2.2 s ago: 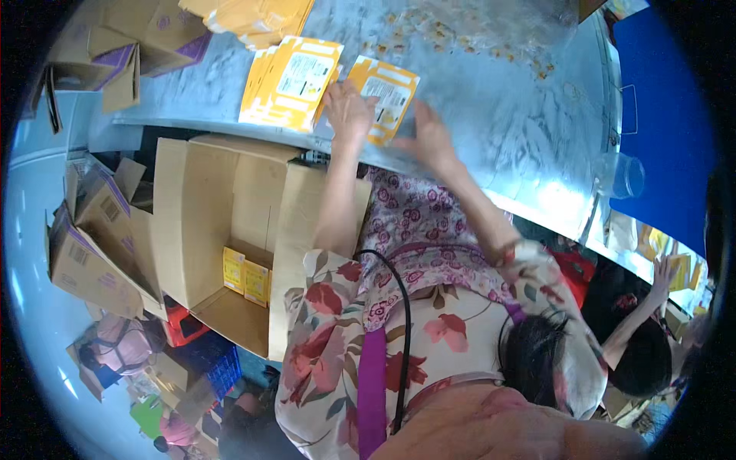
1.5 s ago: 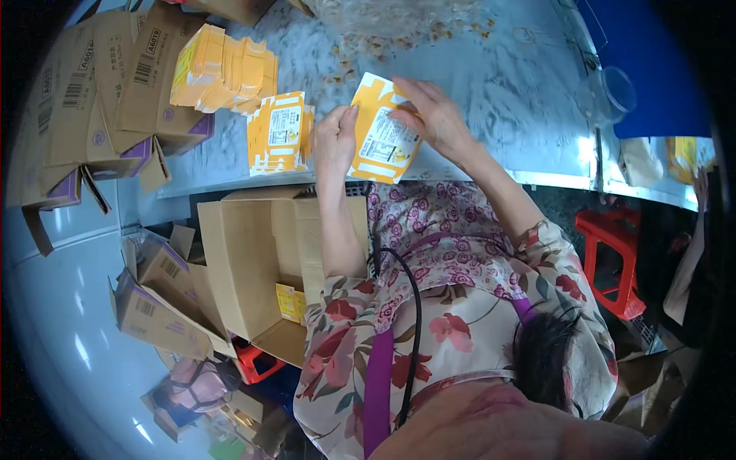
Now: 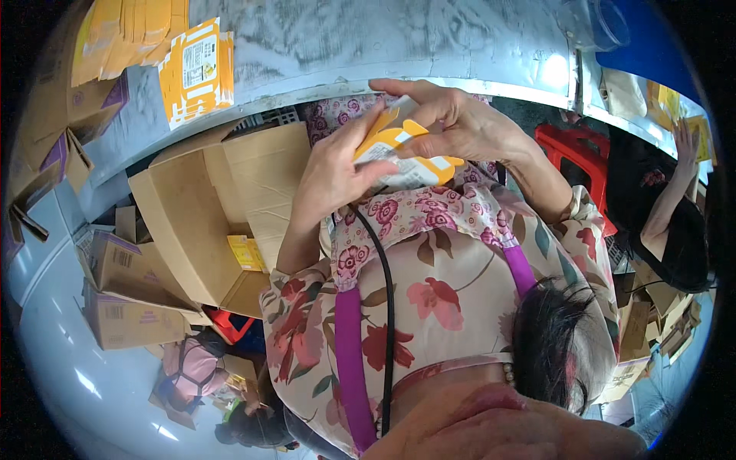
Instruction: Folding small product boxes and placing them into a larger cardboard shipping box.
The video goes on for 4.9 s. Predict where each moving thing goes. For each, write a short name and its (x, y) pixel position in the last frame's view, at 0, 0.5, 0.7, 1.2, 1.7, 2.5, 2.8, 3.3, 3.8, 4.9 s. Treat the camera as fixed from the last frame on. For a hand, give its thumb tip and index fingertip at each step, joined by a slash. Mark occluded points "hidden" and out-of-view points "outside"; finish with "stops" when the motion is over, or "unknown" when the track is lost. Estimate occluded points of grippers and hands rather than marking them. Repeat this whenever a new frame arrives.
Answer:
yellow product box: (405, 152) (393, 87) (403, 120) (407, 146) (392, 124) (284, 29) stops
handful of wrapped candies: hidden hidden hidden hidden hidden hidden hidden outside (469, 16) (469, 16)
left hand: (402, 169)/(375, 95) (389, 97)/(323, 57) (380, 112)/(358, 81) (370, 121)/(368, 104) (374, 120)/(352, 82) outside outside outside outside outside
right hand: (412, 157)/(392, 143) (423, 92)/(440, 31) (438, 99)/(430, 74) (427, 108)/(416, 100) (420, 97)/(414, 54) unknown

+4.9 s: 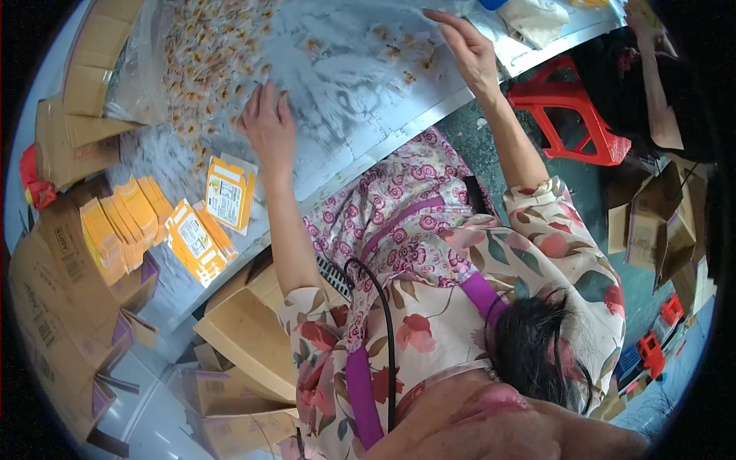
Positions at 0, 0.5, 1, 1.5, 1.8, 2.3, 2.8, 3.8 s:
handful of wrapped candies: (403, 55) (409, 61) (401, 68) (412, 49) (412, 49) (409, 58) (371, 95) (381, 60)
left hand: (284, 102)/(272, 83) (401, 77)/(387, 32) (403, 90)/(383, 50) (277, 139)/(264, 120) (295, 126)/(269, 101) (329, 118)/(309, 84) (360, 102)/(355, 75) (256, 197)/(206, 169)
right hand: (437, 37)/(428, 19) (471, 46)/(466, 32) (417, 56)/(406, 37) (317, 55)/(300, 44) (315, 74)/(286, 73) (421, 80)/(420, 28) (368, 127)/(344, 69) (364, 72)/(360, 58)

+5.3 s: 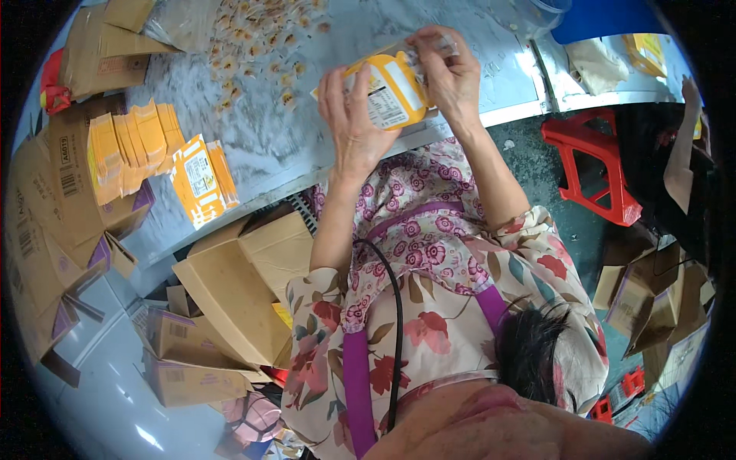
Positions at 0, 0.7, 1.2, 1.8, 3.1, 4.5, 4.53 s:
yellow product box: (385, 93) (379, 81) (360, 59) (354, 64) (386, 211) (259, 284) (257, 285)
handful of wrapped candies: (430, 51) (413, 49) hidden hidden hidden hidden hidden
left hand: (400, 113)/(363, 68) (405, 107)/(358, 56) (406, 74)/(322, 45) (393, 93)/(303, 59) (371, 203)/(361, 184) (263, 304)/(260, 295) (263, 304)/(260, 296)
right hand: (420, 47)/(418, 30) (401, 60)/(391, 37) (372, 38)/(352, 2) (383, 60)/(396, 6) (392, 190)/(397, 179) (243, 251)/(243, 236) (246, 249)/(247, 236)

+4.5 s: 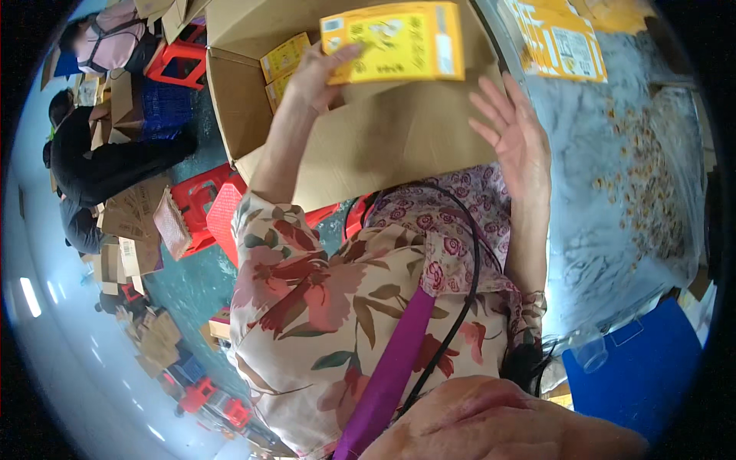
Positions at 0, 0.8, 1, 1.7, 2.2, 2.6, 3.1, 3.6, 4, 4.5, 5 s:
yellow product box: (392, 44) (337, 37) (334, 38) (326, 42) stops
yellow product box: (570, 49) (570, 49) (570, 49) (570, 49) (570, 49) (569, 44) (561, 48) (599, 62) (611, 131) (574, 216) (564, 231)
left hand: (362, 50)/(361, 40) (358, 61)/(364, 37) (375, 53)/(388, 31) (352, 57)/(363, 39) (420, 17)/(424, 2) (554, 30)/(546, 12) (556, 13)/(556, 4) (604, 58)/(597, 41) (615, 114)/(617, 106) (587, 195)/(589, 187) (415, 26)/(427, 17)
right hand: (526, 107)/(507, 80) (526, 187)/(518, 170) (518, 188)/(512, 173) unknown

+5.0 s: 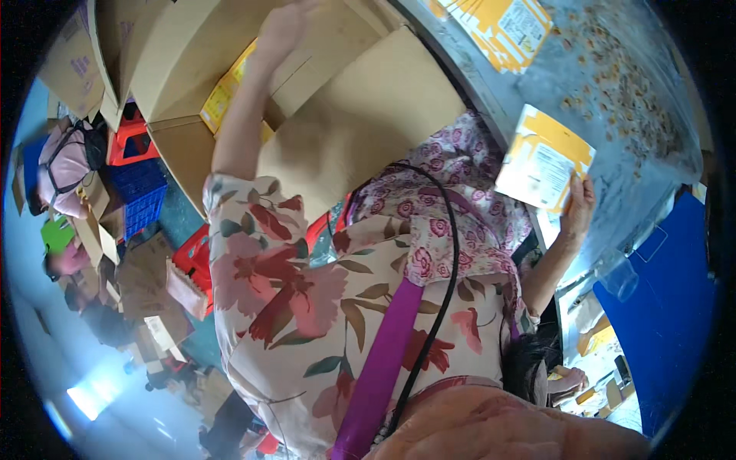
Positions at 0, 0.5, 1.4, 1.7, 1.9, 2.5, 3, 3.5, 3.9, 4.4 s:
yellow product box: (244, 63) (258, 82) (282, 76) (279, 68) (269, 70) (256, 70) stops
yellow product box: (545, 160) (561, 180) (563, 181) (564, 174) (563, 170) (565, 167) (501, 142) (509, 156) (504, 173) (488, 200)
left hand: (314, 23)/(322, 9) (276, 71)/(281, 63) (251, 63)/(252, 68) (281, 83)/(262, 57) (300, 79)/(290, 47) (277, 79)/(265, 51) (475, 76)/(480, 52) (494, 118)/(491, 116) (492, 126)/(487, 131) (479, 153)/(477, 153)
right hand: (574, 176)/(573, 167) (584, 197)/(581, 189) (586, 197)/(583, 190) (588, 191)/(584, 184) (586, 189)/(583, 183) (588, 187)/(584, 182) (547, 155)/(567, 137) (531, 165)/(560, 148) (508, 187)/(534, 162) (504, 205)/(513, 189)

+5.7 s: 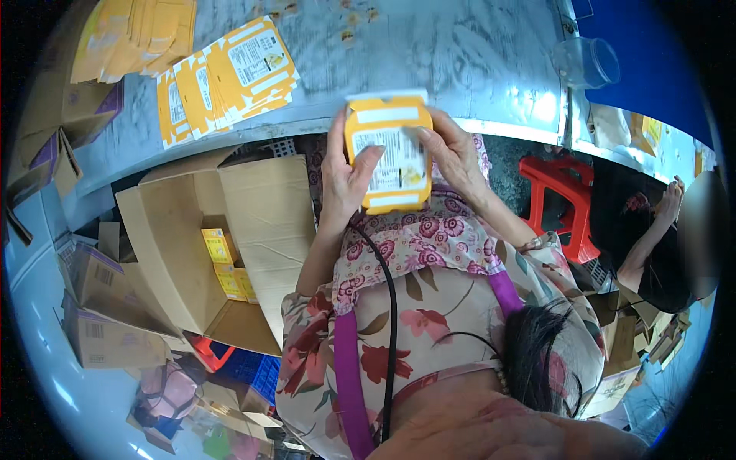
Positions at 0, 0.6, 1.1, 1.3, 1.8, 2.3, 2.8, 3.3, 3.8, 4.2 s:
yellow product box: (389, 153) (382, 178) (360, 162) (306, 115) (313, 79) (318, 80) (319, 88) (324, 85) (321, 94) (324, 92)
handful of wrapped candies: hidden hidden hidden hidden (424, 36) (464, 59) (463, 60) (499, 48) (462, 54) (462, 54)
left hand: (376, 146)/(344, 109) (343, 149)/(349, 137) (331, 156)/(320, 132) (271, 141)/(247, 128) (287, 117)/(267, 109) (288, 120)/(269, 111) (292, 127)/(272, 116) (295, 124)/(275, 114) (297, 129)/(278, 119) (298, 129)/(281, 118)
right hand: (418, 134)/(413, 106) (399, 133)/(389, 124) (389, 136)/(381, 101) (358, 33)/(361, 5) (415, 49)/(412, 28) (509, 63)/(509, 45) (470, 83)/(480, 47) (448, 64)/(456, 33) outside outside

